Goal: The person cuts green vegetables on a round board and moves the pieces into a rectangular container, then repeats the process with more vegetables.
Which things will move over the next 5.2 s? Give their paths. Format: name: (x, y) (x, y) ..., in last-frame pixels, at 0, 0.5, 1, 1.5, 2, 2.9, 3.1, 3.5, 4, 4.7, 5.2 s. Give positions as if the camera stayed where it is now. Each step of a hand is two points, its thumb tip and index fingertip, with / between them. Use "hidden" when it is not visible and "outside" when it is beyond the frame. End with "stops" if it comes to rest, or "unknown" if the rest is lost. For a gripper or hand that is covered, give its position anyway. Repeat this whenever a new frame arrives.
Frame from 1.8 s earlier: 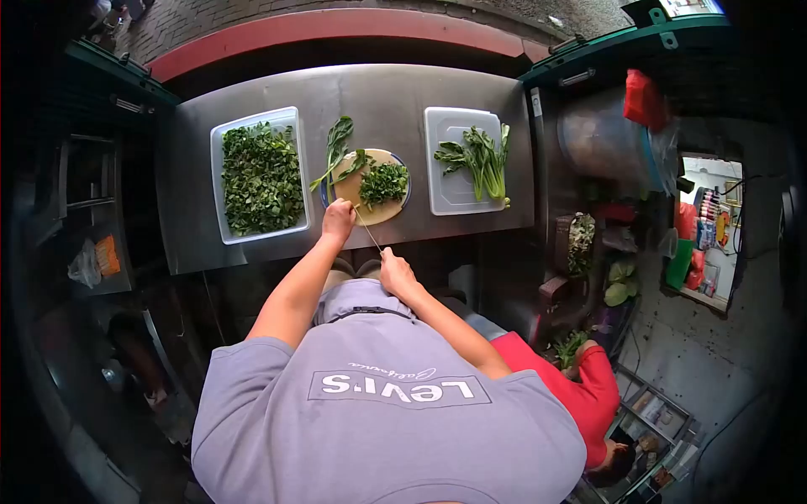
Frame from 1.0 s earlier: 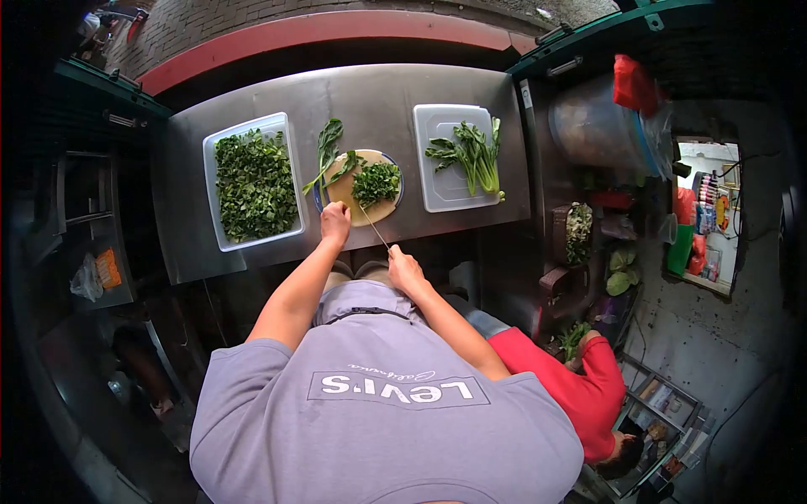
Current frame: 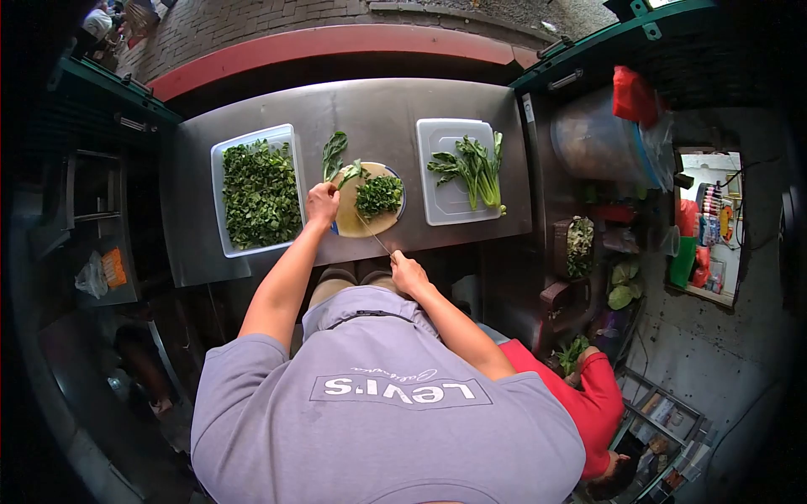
kitchen knife: (377, 238) (376, 235) (379, 234) (378, 232) (375, 234) (351, 190) (346, 198) (346, 188) (347, 182) (347, 189) (348, 191)
small leafy green stalk: (348, 175) (338, 181) (335, 197) (336, 205) stops
left hand: (336, 192)/(333, 189) (332, 203)/(330, 201) (337, 214)/(335, 212) (338, 228)/(338, 219) (343, 220)/(343, 220) (341, 237)/(343, 218) (338, 240)/(341, 222) (332, 233)/(336, 219) (335, 218)/(335, 210) stops
right hand: (392, 262)/(396, 261) (391, 259)/(396, 258) (392, 257)/(396, 253) (391, 257)/(395, 254) (384, 259)/(389, 257) (355, 223)/(362, 219) (351, 224)/(357, 219) (342, 222)/(351, 217) (340, 215)/(349, 210) (343, 215)/(352, 209) (351, 210)/(355, 202)

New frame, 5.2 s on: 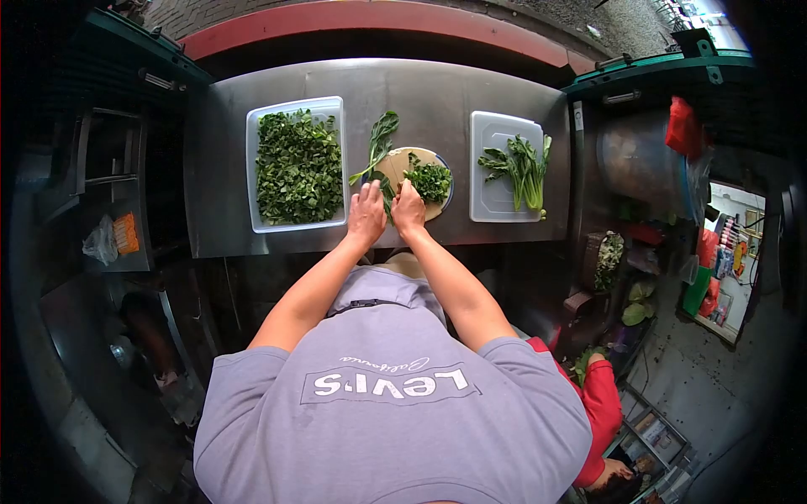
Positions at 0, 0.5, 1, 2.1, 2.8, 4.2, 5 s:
kitchen knife: (396, 176) (396, 197) (392, 214) (391, 212) (399, 230) (406, 238) (414, 233)
right hand: (397, 196)/(402, 189) (401, 218)/(405, 220) (396, 230)/(400, 230) (394, 230)/(400, 228) (403, 253)/(408, 252) (416, 264)/(420, 266) (427, 261)/(432, 260)

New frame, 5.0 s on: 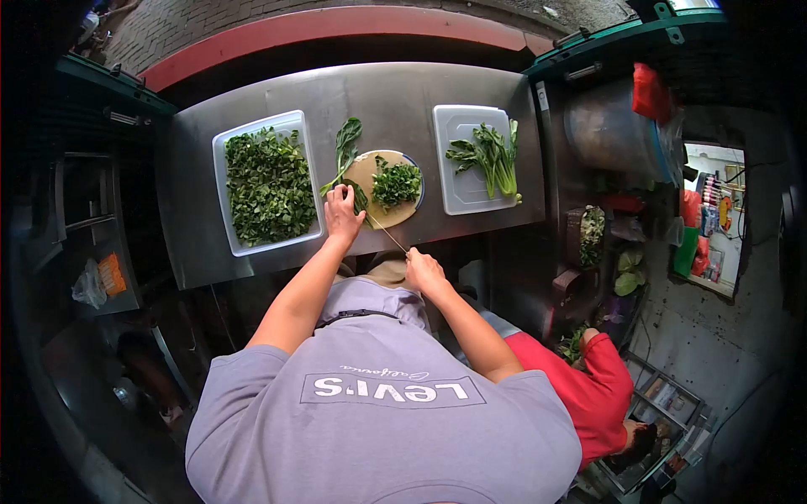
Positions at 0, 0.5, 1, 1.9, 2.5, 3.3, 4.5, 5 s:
kitchen knife: (391, 236) (379, 221) (381, 208) (379, 214) (378, 224) (367, 201) (370, 218) (369, 218)
left hand: (362, 213)/(351, 186) (362, 214)/(348, 185) (362, 214)/(350, 183) (362, 213)/(350, 184) (356, 220)/(353, 205) (352, 238)/(352, 213) (358, 213)/(353, 199) (357, 214)/(350, 192)
right hand: (408, 261)/(412, 260) (391, 247)/(397, 248) (397, 237)/(403, 238) (382, 236)/(389, 237) (388, 245)/(392, 243) (363, 216)/(371, 209) (375, 237)/(379, 238) (375, 236)/(379, 236)

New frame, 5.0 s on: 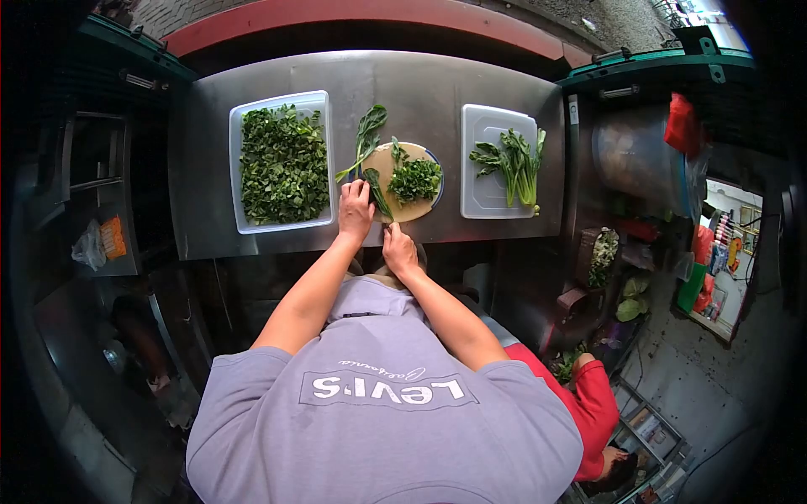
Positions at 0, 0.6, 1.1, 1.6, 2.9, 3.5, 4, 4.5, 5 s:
kitchen knife: (383, 210) (384, 211) (395, 233) (400, 241) (383, 205) (389, 218) (401, 241) (388, 213) (384, 206)
right hand: (387, 230)/(391, 230) (385, 232)/(390, 230) (404, 257)/(409, 258) (412, 271)/(418, 273) (384, 227)/(390, 226) (396, 243)/(401, 244) (414, 271)/(419, 272) (391, 237)/(396, 237) (386, 231)/(391, 231)

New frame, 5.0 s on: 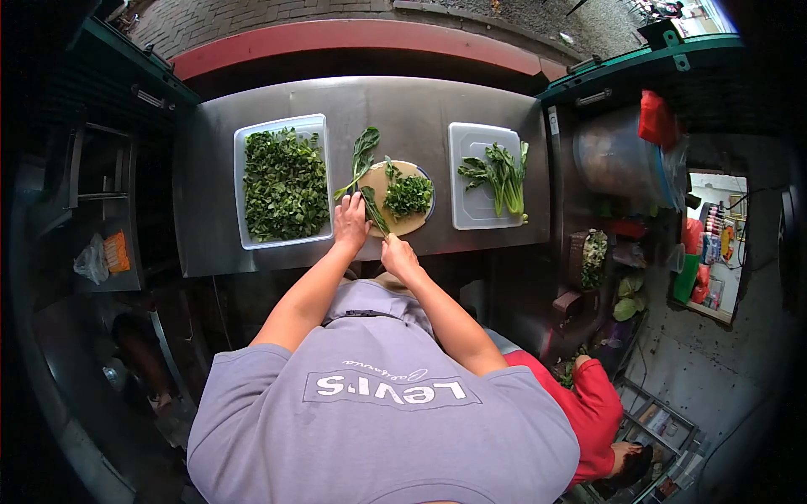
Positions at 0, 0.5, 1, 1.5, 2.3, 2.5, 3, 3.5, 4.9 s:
kitchen knife: (381, 220) (386, 231) (400, 217) (418, 226) (418, 238) (421, 236) (414, 235) (406, 226) (415, 236)
small leafy green stalk: (373, 209) (374, 206) (376, 209) (373, 204) (365, 218) stops
left hand: (369, 223)/(362, 199) (367, 224)/(363, 200) (371, 225)/(371, 215) (382, 229)/(384, 227) (375, 201)/(375, 197) (371, 173)/(368, 171) (392, 171)/(383, 172) (382, 167)/(379, 167) (369, 216)/(369, 212)
right hand: (383, 243)/(388, 244) (395, 256)/(400, 258) (405, 240)/(409, 244) (420, 248)/(423, 253) (422, 262)/(425, 266) (422, 262)/(425, 266) (415, 258)/(419, 259) (410, 247)/(413, 249) (420, 245)/(422, 244)

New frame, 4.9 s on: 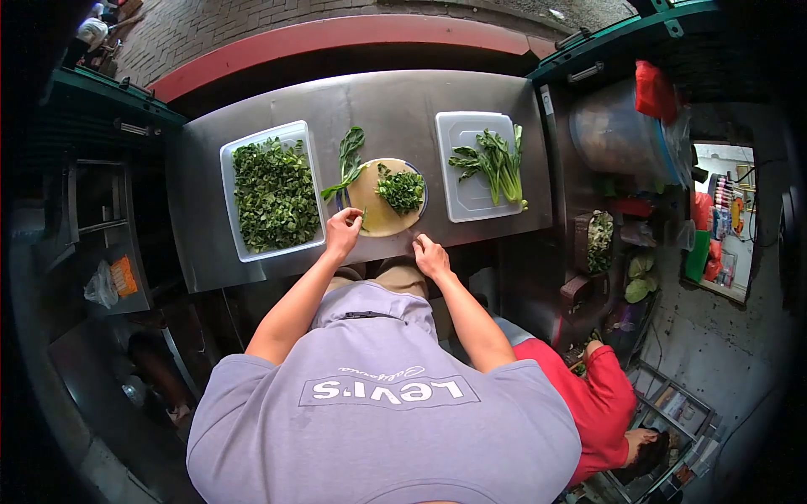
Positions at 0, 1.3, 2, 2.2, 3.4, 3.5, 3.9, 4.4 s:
kitchen knife: (410, 233) (393, 233) (387, 240) (387, 241) (390, 239) (387, 241) (384, 241) (387, 247)
left hand: (360, 218)/(360, 214) (369, 241)/(376, 221) (367, 240)/(372, 218) (367, 240)/(372, 217) stops
right hand: (415, 243)/(418, 240) (403, 260)/(407, 258) (393, 263)/(397, 264) (393, 262)/(398, 264) (398, 268)/(404, 269) (394, 268)/(400, 269) (391, 268)/(396, 269) (395, 277)/(400, 276)

